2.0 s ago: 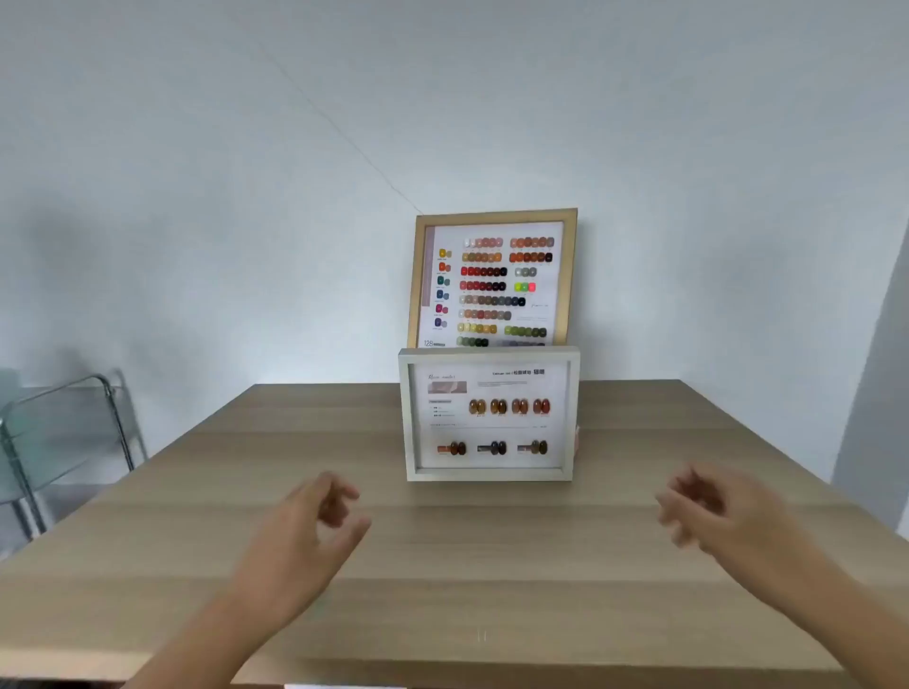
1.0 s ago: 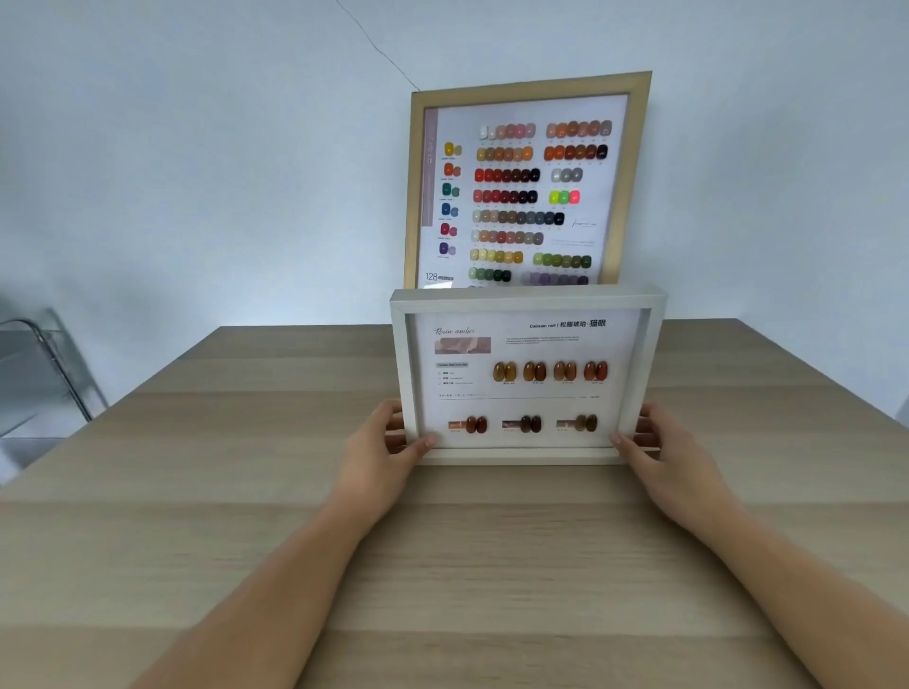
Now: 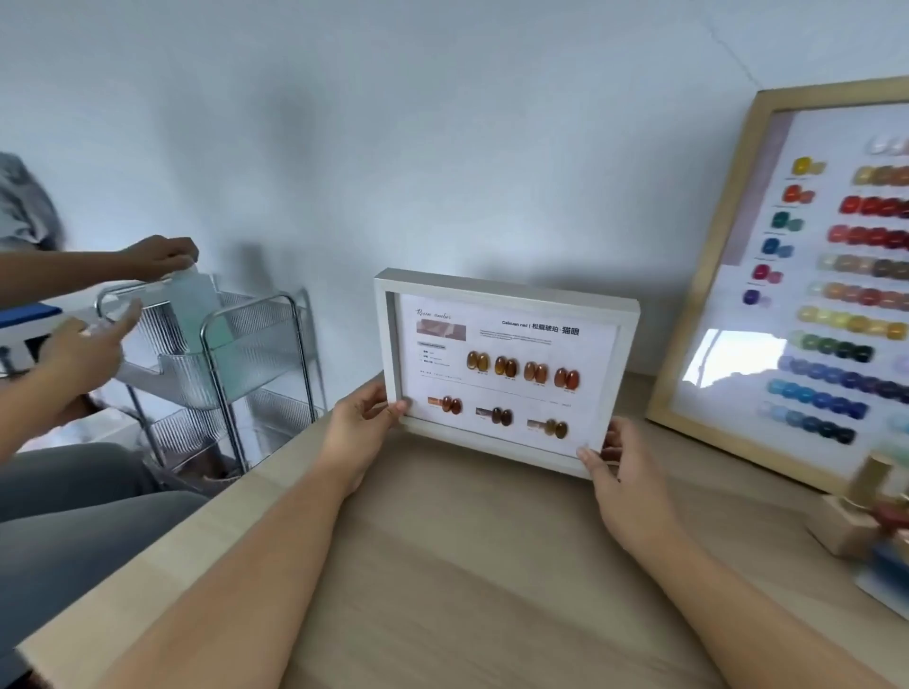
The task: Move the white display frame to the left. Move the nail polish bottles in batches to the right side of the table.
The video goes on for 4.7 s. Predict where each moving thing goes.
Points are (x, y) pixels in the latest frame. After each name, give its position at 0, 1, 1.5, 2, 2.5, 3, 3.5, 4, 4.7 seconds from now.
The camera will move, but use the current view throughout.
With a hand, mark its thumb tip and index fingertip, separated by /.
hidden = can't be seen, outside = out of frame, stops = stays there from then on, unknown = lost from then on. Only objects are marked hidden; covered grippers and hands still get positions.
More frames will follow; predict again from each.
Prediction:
white display frame: (498, 372) (488, 356) (487, 347) stops
left hand: (406, 406)/(412, 386) (406, 389)/(384, 369) (635, 537)/(619, 504) outside/(900, 528) outside outside outside outside outside
right hand: (579, 446)/(589, 427) (565, 438)/(585, 408) outside outside outside outside outside outside outside

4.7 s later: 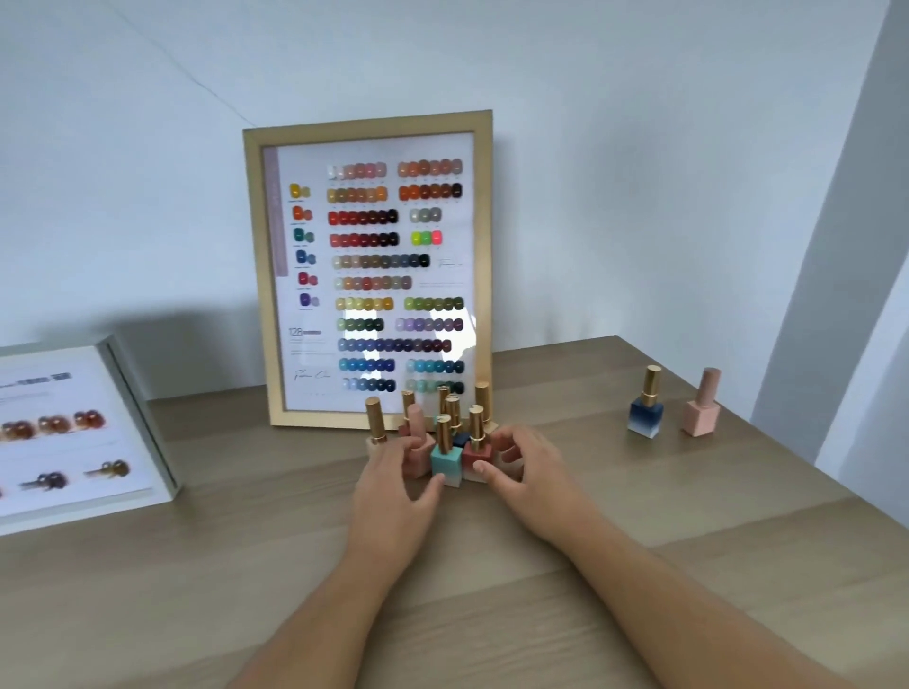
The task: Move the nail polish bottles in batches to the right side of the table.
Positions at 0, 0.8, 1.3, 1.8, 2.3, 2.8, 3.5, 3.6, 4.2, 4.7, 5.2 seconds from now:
turquoise nail polish bottle: (446, 457) (472, 465) (673, 434) (685, 426) stops
red nail polish bottle: (477, 450) (539, 452) (749, 428) stops
pink nail polish bottle: (418, 445) (418, 445) (418, 445) (418, 445) (418, 445) (418, 445) (420, 441) (422, 445) (550, 500) (722, 458) (728, 450)
beige nail polish bottle: (484, 409) (484, 409) (484, 409) (484, 409) (484, 409) (484, 409) (483, 427) (486, 426) (665, 462) (803, 458) (785, 448)
left hand: (443, 473)/(430, 441) (480, 474)/(468, 450) (683, 444)/(671, 432) (693, 433)/(676, 418) (663, 455)/(648, 442) (480, 484)/(471, 471) (428, 445)/(411, 429) (431, 446)/(413, 438) (560, 509)/(549, 486) (725, 465)/(711, 449) (734, 460)/(718, 438)
right hand: (476, 463)/(485, 439) (539, 463)/(533, 448) (747, 440)/(748, 432) (744, 434)/(744, 426) (763, 422)/(782, 418) (607, 483)/(614, 469) (479, 437)/(489, 419) (482, 435)/(491, 423) (665, 476)/(663, 464) (811, 466)/(803, 460) (795, 459)/(792, 448)

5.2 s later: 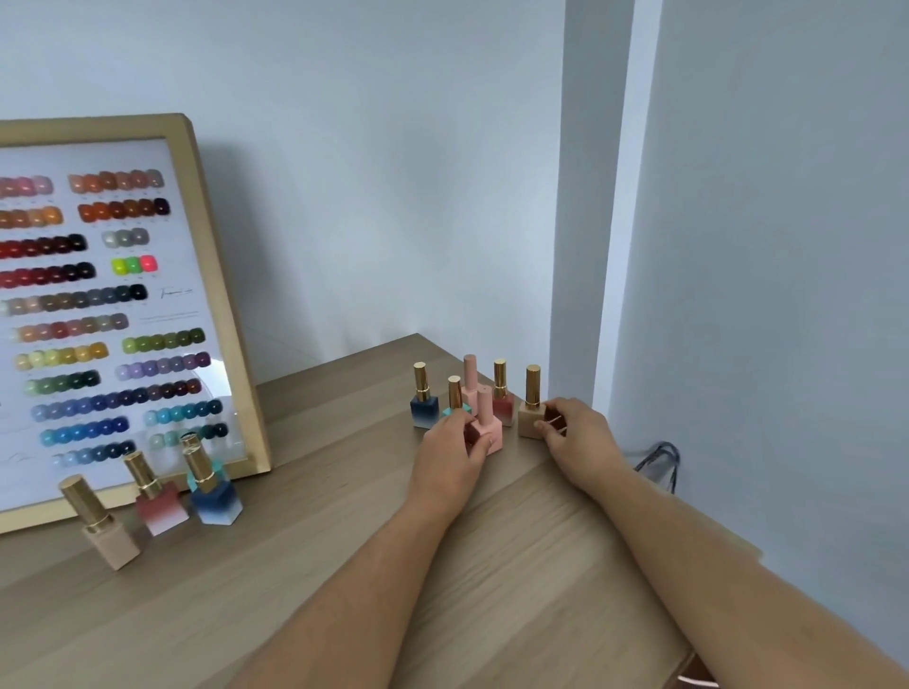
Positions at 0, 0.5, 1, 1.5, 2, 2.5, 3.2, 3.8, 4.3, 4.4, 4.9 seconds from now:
beige nail polish bottle: (107, 533) (107, 533) (107, 533) (116, 521) (149, 538) (386, 476) (437, 427) stops
blue nail polish bottle: (213, 494) (213, 494) (213, 494) (214, 493) (263, 500) (497, 456) (520, 431) stops
left hand: (492, 433)/(480, 417) (408, 482)/(393, 467) (121, 608)/(101, 599) (140, 540)/(108, 517) (179, 569)/(152, 567) (407, 500)/(389, 487) (453, 444)/(436, 436) (413, 476)/(383, 444) (198, 547)/(167, 523) (145, 542)/(105, 525) (174, 507)/(152, 482)
right hand: (538, 420)/(537, 410) (513, 444)/(521, 428) (242, 530)/(250, 492) (203, 509)/(221, 482) (262, 516)/(261, 501) (494, 470)/(496, 459) (519, 440)/(524, 419) (520, 468)/(537, 454) (316, 542)/(322, 515) (261, 545)/(269, 513) (205, 482)/(212, 443)

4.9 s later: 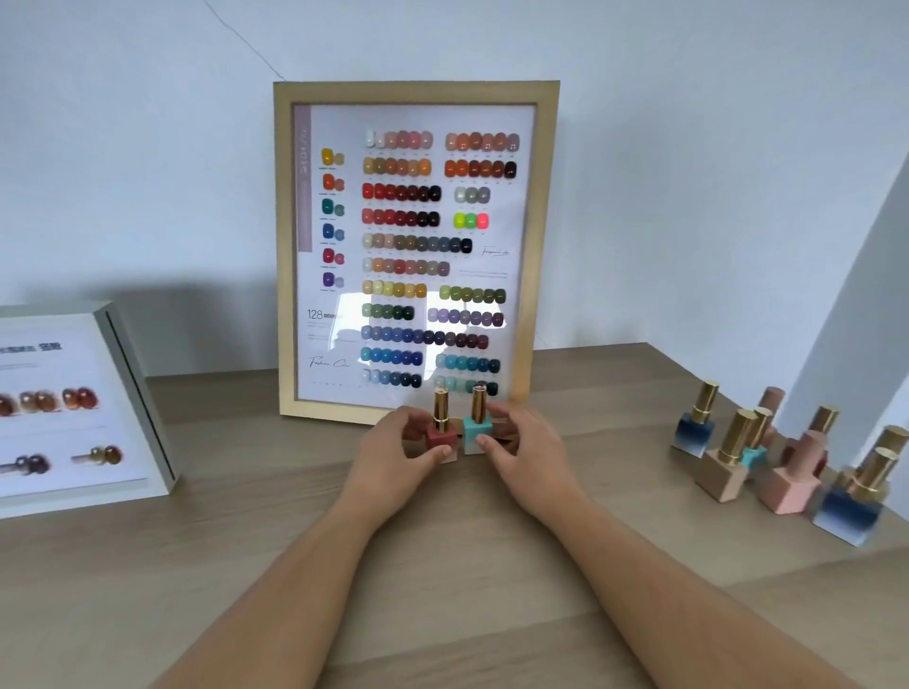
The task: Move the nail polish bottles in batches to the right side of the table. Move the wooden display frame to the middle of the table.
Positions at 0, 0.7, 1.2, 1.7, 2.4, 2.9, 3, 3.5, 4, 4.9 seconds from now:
red nail polish bottle: (442, 433) (452, 454) (716, 520) (810, 517) (808, 520) (808, 520) (808, 520) hidden hidden hidden
turquoise nail polish bottle: (477, 428) (551, 468) (884, 570) outside outside outside outside hidden hidden hidden
left hand: (450, 447)/(435, 418) (459, 470)/(456, 450) (726, 548)/(726, 524) (823, 538)/(814, 515) (743, 555)/(724, 520) (427, 470)/(408, 448) (387, 450)/(363, 431) (331, 384)/(273, 355) (301, 388)/(282, 351) (304, 378)/(278, 339)
right hand: (477, 434)/(484, 399) (552, 476)/(549, 447) (874, 584)/(871, 556) outside outside (584, 479)/(601, 458) (551, 452)/(569, 430) (514, 380)/(531, 365) (509, 389)/(527, 360) (495, 353)/(508, 330)

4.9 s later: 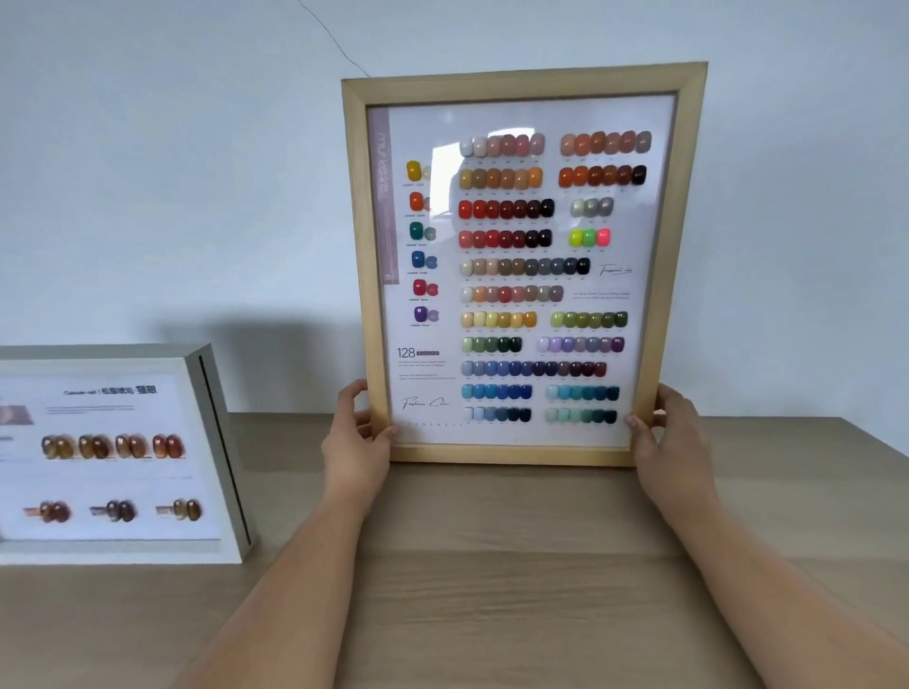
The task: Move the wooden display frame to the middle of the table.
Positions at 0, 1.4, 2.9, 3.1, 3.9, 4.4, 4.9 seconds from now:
wooden display frame: (517, 274) (509, 284) (501, 286) stops
left hand: (395, 427)/(371, 381) (389, 439)/(366, 391) (391, 394)/(361, 341) (391, 392)/(360, 343) (382, 392)/(360, 351) (379, 409)/(363, 361) (377, 410)/(359, 356)
right hand: (629, 415)/(646, 385) (631, 422)/(651, 389) (625, 410)/(646, 356) (624, 409)/(648, 354) (630, 407)/(643, 352) (629, 415)/(638, 364) (633, 417)/(645, 360)

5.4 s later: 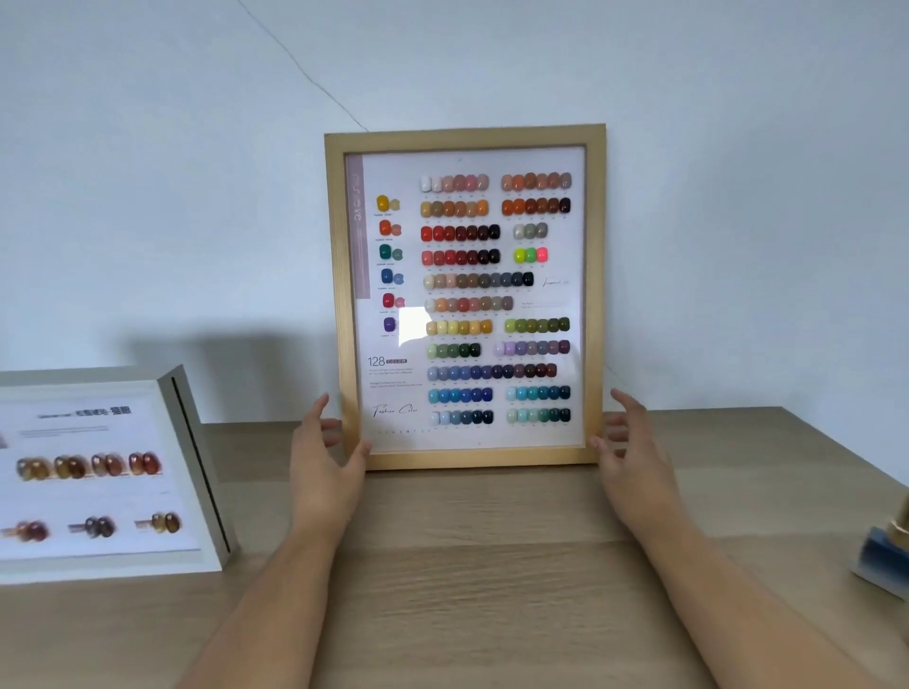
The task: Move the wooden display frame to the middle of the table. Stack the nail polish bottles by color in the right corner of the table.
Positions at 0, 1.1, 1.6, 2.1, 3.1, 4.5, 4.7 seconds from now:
pink nail polish bottle: hidden outside outside outside (808, 440) (851, 445) (851, 445)
pink nail polish bottle: hidden outside outside outside (887, 450) stops
left hand: (367, 440)/(324, 393) outside outside outside (794, 399)/(807, 398) (794, 470)/(792, 452) (826, 471)/(843, 459)
right hand: (593, 436)/(606, 388) outside outside outside (871, 414)/(870, 414) outside outside

